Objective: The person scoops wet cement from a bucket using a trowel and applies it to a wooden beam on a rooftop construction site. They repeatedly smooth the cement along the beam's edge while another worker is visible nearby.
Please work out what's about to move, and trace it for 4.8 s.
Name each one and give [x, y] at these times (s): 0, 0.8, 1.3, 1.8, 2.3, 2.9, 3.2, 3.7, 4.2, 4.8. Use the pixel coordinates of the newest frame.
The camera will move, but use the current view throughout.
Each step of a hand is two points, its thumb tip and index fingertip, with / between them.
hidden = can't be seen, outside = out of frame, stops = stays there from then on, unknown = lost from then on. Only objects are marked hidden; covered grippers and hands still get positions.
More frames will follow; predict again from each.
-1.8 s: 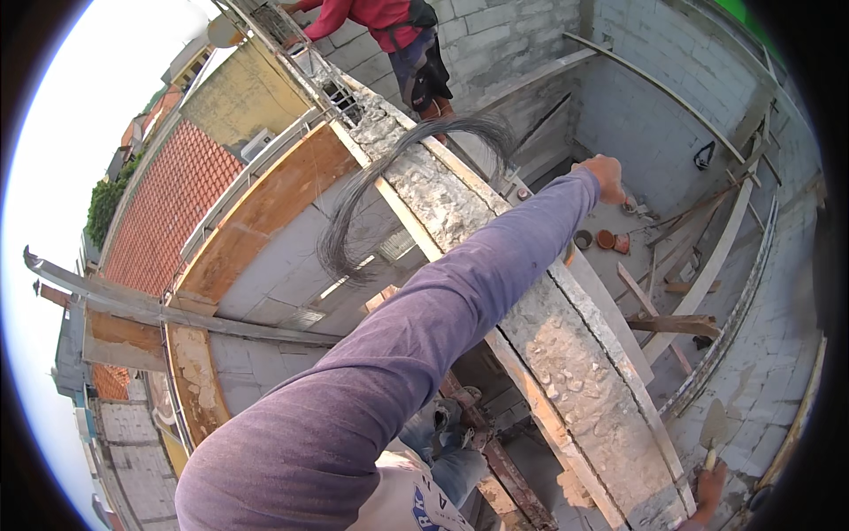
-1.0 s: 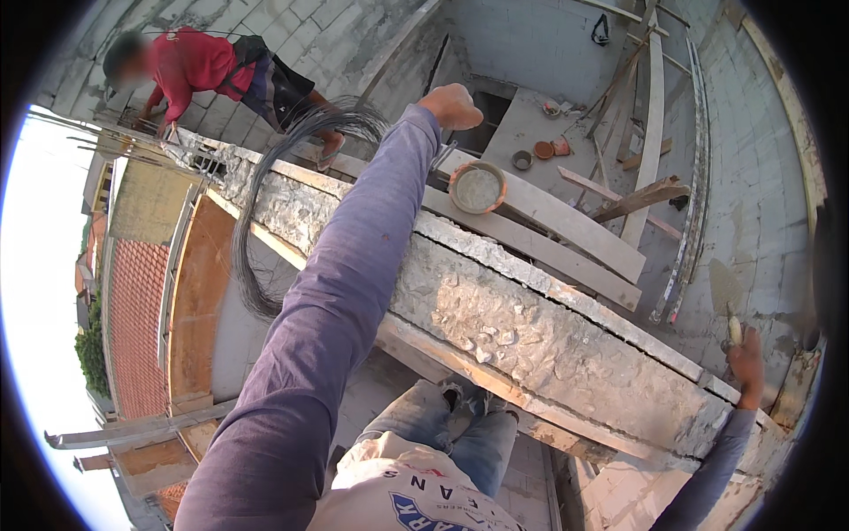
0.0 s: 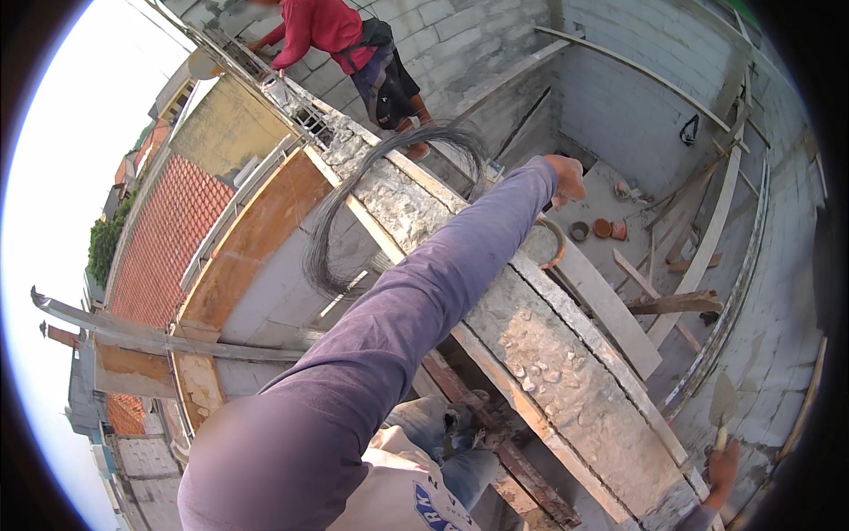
steel trowel with wooden handle: [723, 412] [727, 414] [724, 422] [721, 425] hidden hidden hidden [723, 431] [726, 425] [729, 425]
left hand: [573, 198]/[565, 202] [580, 203]/[572, 202] [553, 231]/[547, 226] [540, 221]/[543, 215] [561, 174]/[554, 174] [590, 190]/[582, 187] [557, 183]/[550, 180] [580, 201]/[571, 200] [601, 194]/[596, 190] [607, 190]/[603, 187]
right hand: [718, 452]/[729, 439] [720, 451]/[731, 440] [713, 459]/[722, 455] [707, 451]/[717, 447] [695, 441]/[710, 430] [639, 476]/[656, 473] [712, 425]/[722, 423] [713, 461]/[721, 457] [720, 456]/[725, 456] [716, 459]/[731, 441]

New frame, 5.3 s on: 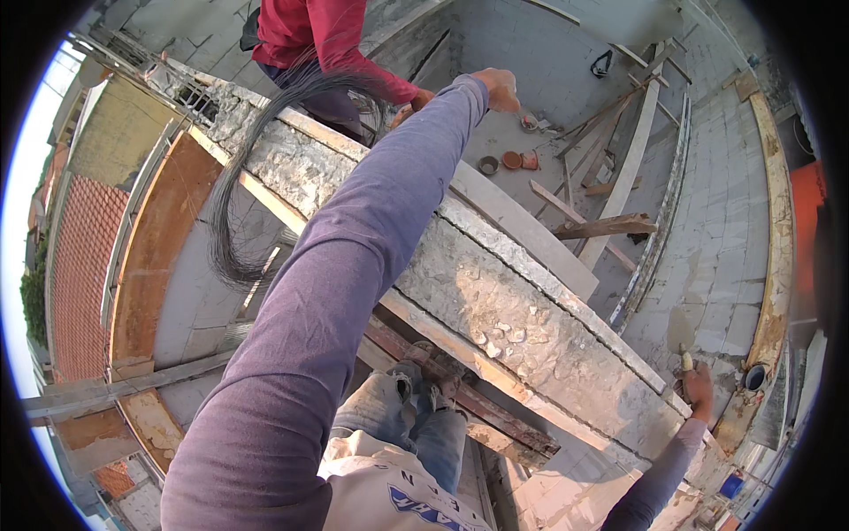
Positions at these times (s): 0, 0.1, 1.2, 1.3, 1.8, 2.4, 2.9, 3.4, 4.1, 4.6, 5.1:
steel trowel with wooden handle: [682, 341] [682, 342] [676, 336] [676, 337] [687, 336] [755, 455] outside outside [721, 519] [706, 504] [708, 499]
orange cement bucket with wire handle: [401, 121] [401, 121] [512, 115] [533, 144] [738, 318] hidden hidden hidden [718, 500] [716, 489] [717, 492]
left hand: [509, 106]/[506, 100] [506, 102]/[503, 96] [502, 29]/[506, 46] [523, 47]/[522, 65] [735, 186]/[715, 208] unknown
right hand: [683, 374]/[689, 368] [680, 374]/[687, 369] [671, 368]/[679, 363] [672, 367]/[680, 362] [675, 359]/[682, 355] [722, 449]/[726, 454] outside outside unknown

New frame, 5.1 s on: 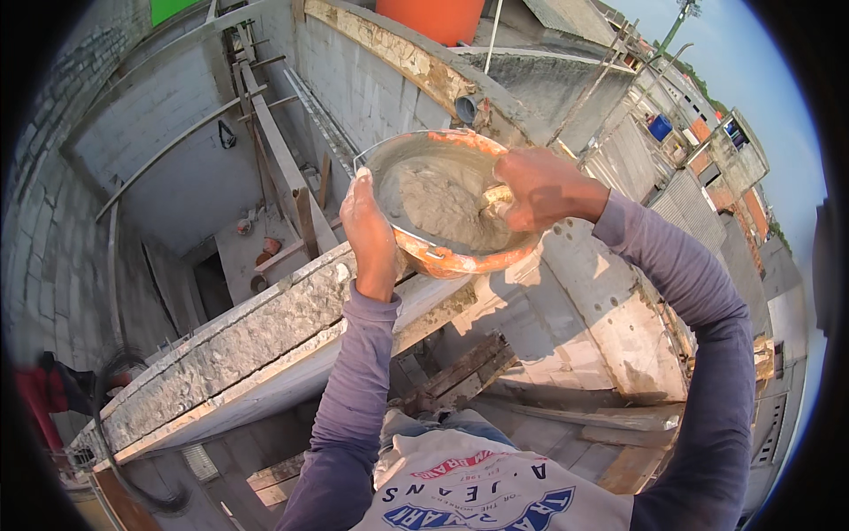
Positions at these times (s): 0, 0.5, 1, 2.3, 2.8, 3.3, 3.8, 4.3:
steel trowel with wooden handle: [488, 206] [488, 205] [618, 209] [691, 293] [516, 146] [531, 216] [536, 234] [505, 186]
orange cement bucket with wire handle: [448, 203] [446, 204] [428, 193] [362, 207] [453, 201] [478, 205] [493, 204] [456, 200]
left hand: [365, 171]/[380, 166] [356, 173]/[378, 177] [318, 197]/[333, 194] [310, 261]/[300, 266] [349, 187]/[371, 174] [434, 170]/[430, 146] [452, 161]/[450, 141] [378, 169]/[389, 157]
right hand: [518, 216]/[517, 188] [526, 207]/[533, 186] [660, 236]/[666, 241] [702, 327]/[707, 310] [560, 156]/[550, 141] [555, 223]/[553, 204] [552, 244]/[558, 233] [546, 189]/[543, 177]

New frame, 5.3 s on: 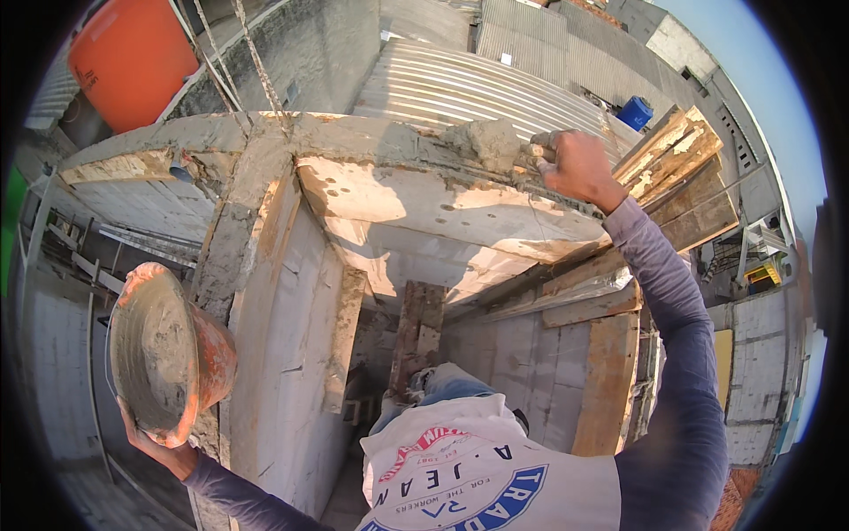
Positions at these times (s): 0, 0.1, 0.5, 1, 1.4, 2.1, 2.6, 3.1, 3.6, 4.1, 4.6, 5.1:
steel trowel with wooden handle: [511, 150] [515, 159] [483, 133] [199, 274] [217, 299] [193, 313] [149, 289] [498, 168] [623, 192] [625, 191] [490, 223] [385, 347]
orange cement bucket with wire handle: [167, 354] [167, 354] [170, 356] [167, 351] [168, 355] [170, 353] [172, 339] [164, 349] [154, 355] [156, 354] [158, 347] [149, 352]
left hand: [139, 404]/[125, 384] [148, 406]/[125, 386] [129, 406]/[130, 388] [121, 366]/[108, 340] [123, 358]/[110, 328] [121, 370]/[114, 345] [119, 379]/[122, 355] [122, 394]/[122, 372] [141, 408]/[112, 388] [140, 406]/[114, 385] [131, 404]/[115, 380] [131, 415]/[129, 393]
right hand: [549, 168]/[553, 155] [546, 180]/[552, 164] [527, 175]/[518, 143] [216, 263]/[202, 247] [229, 293]/[221, 259] [211, 295]/[202, 262] [173, 263]/[186, 223] [558, 174]/[561, 168] [660, 206]/[655, 198] [645, 195]/[648, 202] [537, 252]/[541, 235] [417, 368]/[424, 363]

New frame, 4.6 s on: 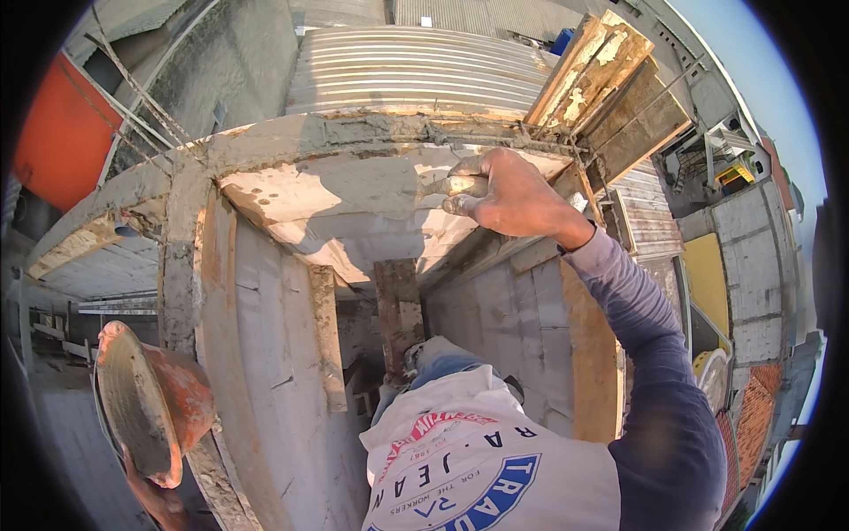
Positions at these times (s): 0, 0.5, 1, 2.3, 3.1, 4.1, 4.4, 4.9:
steel trowel with wooden handle: [409, 187] [350, 339] [374, 305] [423, 229] [433, 308] [573, 130] [498, 238] [467, 287]
orange cement bucket with wire handle: [150, 401] [143, 408] [143, 405] [344, 321] [396, 305] [434, 277] [429, 274] [431, 270]
left hand: [144, 463]/[124, 445] [145, 472]/[139, 453] [161, 478]/[146, 466] [321, 379]/[318, 375] [377, 342]/[376, 338] [402, 311]/[401, 314] [400, 311]/[400, 309] [404, 307]/[402, 304]
right hand: [466, 203]/[468, 185] [385, 352]/[394, 345] [403, 323]/[406, 319] [454, 262]/[451, 245] [451, 312]/[446, 301] [613, 144]/[610, 135] [541, 266]/[544, 249] [481, 299]/[486, 289]

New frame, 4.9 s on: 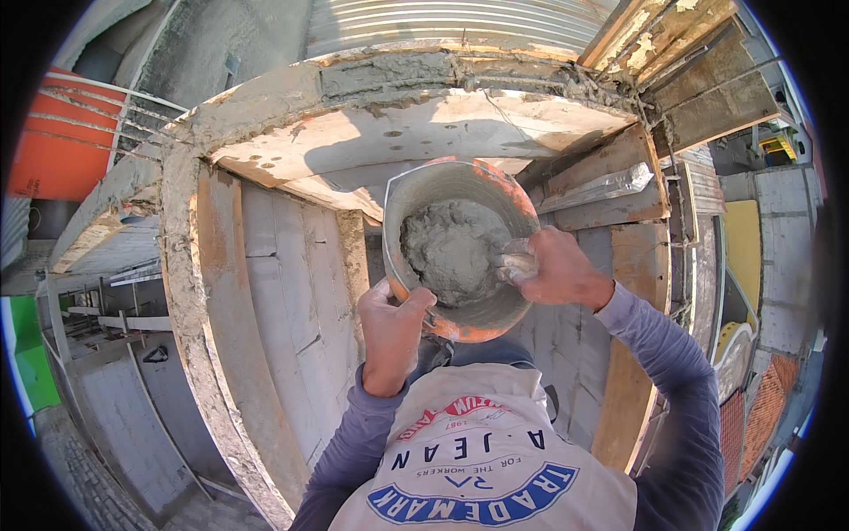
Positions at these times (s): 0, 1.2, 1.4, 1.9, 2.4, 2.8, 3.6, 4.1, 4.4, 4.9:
steel trowel with wooden handle: [504, 263] [561, 107] [525, 170] [499, 247] [529, 94] [534, 37] [458, 285] [464, 234] [543, 104] [521, 83]
orange cement bucket with wire handle: [460, 250] [438, 235] [453, 226] [461, 236] [444, 213] [429, 224] [422, 265] [419, 246] [408, 244] [390, 267]
left hand: [427, 295]/[426, 290] [410, 281]/[412, 276] [424, 272]/[427, 269] [430, 279]/[433, 277] [413, 266]/[410, 262] [401, 273]/[401, 274] [396, 305]/[394, 303] [384, 296]/[383, 292] [376, 295]/[375, 291] [367, 310]/[367, 312]
right hand: [519, 280]/[526, 265] [624, 169]/[611, 127] [580, 211]/[570, 177] [518, 255]/[517, 237] [597, 110]/[596, 108] [605, 87]/[613, 74] [484, 294]/[485, 277] [520, 245]/[518, 216] [616, 118]/[612, 106] [600, 119]/[583, 95]

